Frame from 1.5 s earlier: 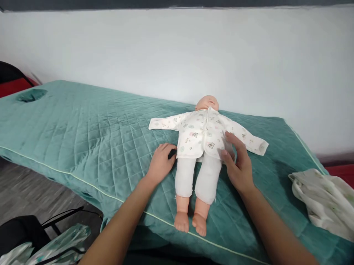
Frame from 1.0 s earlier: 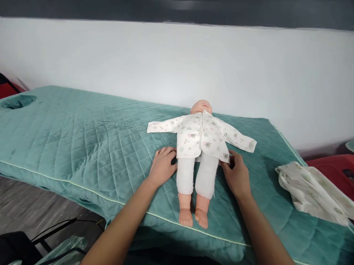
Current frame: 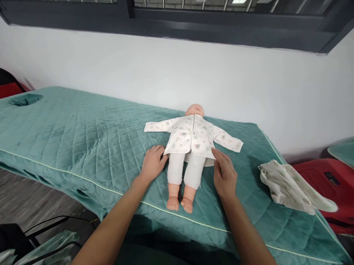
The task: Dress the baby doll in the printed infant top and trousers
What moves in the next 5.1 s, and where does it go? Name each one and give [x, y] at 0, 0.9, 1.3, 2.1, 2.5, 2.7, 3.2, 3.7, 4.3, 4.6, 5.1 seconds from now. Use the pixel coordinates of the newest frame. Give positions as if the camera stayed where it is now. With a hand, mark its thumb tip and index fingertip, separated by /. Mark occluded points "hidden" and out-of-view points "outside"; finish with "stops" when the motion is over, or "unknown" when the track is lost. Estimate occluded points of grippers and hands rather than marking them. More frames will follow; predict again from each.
left hand: [166, 153]/[168, 154] [172, 131]/[177, 133] [181, 123]/[188, 124] [182, 124]/[187, 123] [181, 125]/[186, 124] [181, 126]/[185, 124] [153, 118]/[157, 116] [149, 118]/[152, 116] [144, 121]/[141, 118] [148, 121]/[140, 113] [172, 139]/[175, 132]
right hand: [216, 161]/[211, 150] [219, 136]/[210, 139] [219, 132]/[212, 132] [224, 134]/[222, 135] [226, 130]/[218, 128] [227, 130]/[222, 129] [240, 135]/[236, 130] [243, 137]/[239, 130] [248, 139]/[254, 135] [232, 135]/[243, 129] [202, 153]/[210, 137]

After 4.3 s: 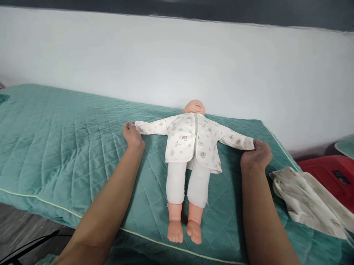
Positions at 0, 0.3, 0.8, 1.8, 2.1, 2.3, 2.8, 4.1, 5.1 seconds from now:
left hand: [133, 124]/[130, 120] [137, 124]/[127, 115] [167, 146]/[171, 139] [164, 160]/[163, 161] [167, 161]/[171, 156] [178, 157]/[181, 154] [151, 139]/[150, 149] [140, 145]/[141, 162] [136, 162]/[134, 180]
right hand: [257, 141]/[263, 137] [240, 140]/[254, 133] [205, 165]/[214, 145] [222, 170]/[223, 163] [220, 170]/[221, 159] [215, 169]/[212, 161] [235, 163]/[233, 168] [218, 165]/[219, 154] [297, 207]/[305, 190]

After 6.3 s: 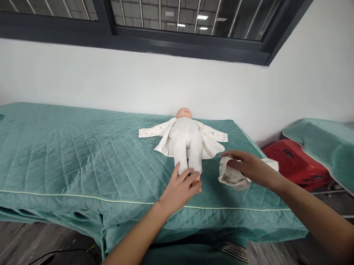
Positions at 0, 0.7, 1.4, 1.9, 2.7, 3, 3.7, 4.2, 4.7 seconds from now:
white printed infant trousers: [237, 173] [224, 178] hidden hidden [216, 173] [217, 172] [194, 200] [196, 189] [195, 176]
left hand: [197, 188]/[200, 184] [205, 180]/[198, 148] unknown
right hand: [226, 160]/[221, 157] [214, 154]/[205, 138] unknown

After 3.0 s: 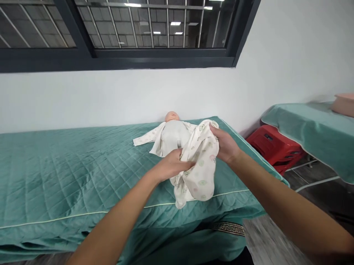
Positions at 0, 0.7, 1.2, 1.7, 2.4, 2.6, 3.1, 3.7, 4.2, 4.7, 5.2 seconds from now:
white printed infant trousers: [197, 163] [190, 191] [188, 185] [187, 175] [193, 180] [193, 176] [187, 166] [188, 163] [182, 157] [177, 157] [178, 157]
left hand: [198, 161]/[197, 153] [186, 173]/[187, 170] [196, 167]/[197, 165] [192, 152]/[191, 152] [196, 162]/[193, 163] [196, 160]/[195, 157] [191, 150]/[189, 148] [182, 147]/[185, 142] [180, 142]/[179, 137] [173, 142]/[170, 139] [173, 143]/[172, 142]
right hand: [205, 124]/[197, 127] [198, 176]/[199, 176] [203, 167]/[201, 166] [197, 152]/[196, 151] [199, 156]/[198, 155] [199, 150]/[200, 152] [196, 141]/[195, 143] [196, 142]/[193, 140] [191, 139]/[190, 137] [175, 145]/[177, 144] [177, 133]/[177, 137]

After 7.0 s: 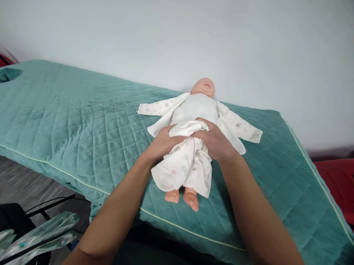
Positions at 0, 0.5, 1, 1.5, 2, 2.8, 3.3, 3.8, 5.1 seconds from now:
white printed infant trousers: [185, 157] [187, 158] [190, 169] [193, 185] [187, 188] [188, 182] [179, 176] [183, 164] [186, 166]
left hand: [189, 136]/[188, 132] [183, 134]/[186, 133] [180, 151]/[183, 151] [178, 194]/[182, 178] [165, 203]/[166, 192] [165, 181]/[166, 180] [156, 149]/[160, 147] [169, 133]/[170, 128] [166, 130]/[170, 133]
right hand: [188, 132]/[192, 131] [182, 139]/[181, 133] [180, 152]/[183, 148] [190, 161]/[186, 158] [188, 165]/[184, 165] [181, 166]/[185, 164] [181, 175]/[176, 159] [182, 160]/[174, 148] [200, 152]/[193, 142]

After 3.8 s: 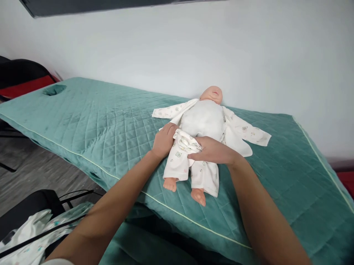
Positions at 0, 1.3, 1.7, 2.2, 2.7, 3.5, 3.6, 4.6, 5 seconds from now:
white printed infant trousers: [189, 161] [192, 162] [192, 166] [192, 165] [196, 155] [198, 151] [198, 152] [199, 146] [199, 148]
left hand: [178, 134]/[179, 130] [175, 131]/[178, 133] [181, 145]/[182, 142] [181, 145]/[181, 145] [187, 120]/[184, 124] [191, 114]/[189, 118] [191, 116]/[187, 121] [183, 115]/[177, 117] [185, 121]/[184, 122]
right hand: [188, 156]/[181, 146] [204, 149]/[198, 141] [200, 149]/[192, 145] [195, 148]/[197, 148] [220, 138]/[225, 143] [223, 126]/[228, 135] [223, 128]/[227, 135] [223, 136]/[224, 131] [218, 134]/[218, 131]

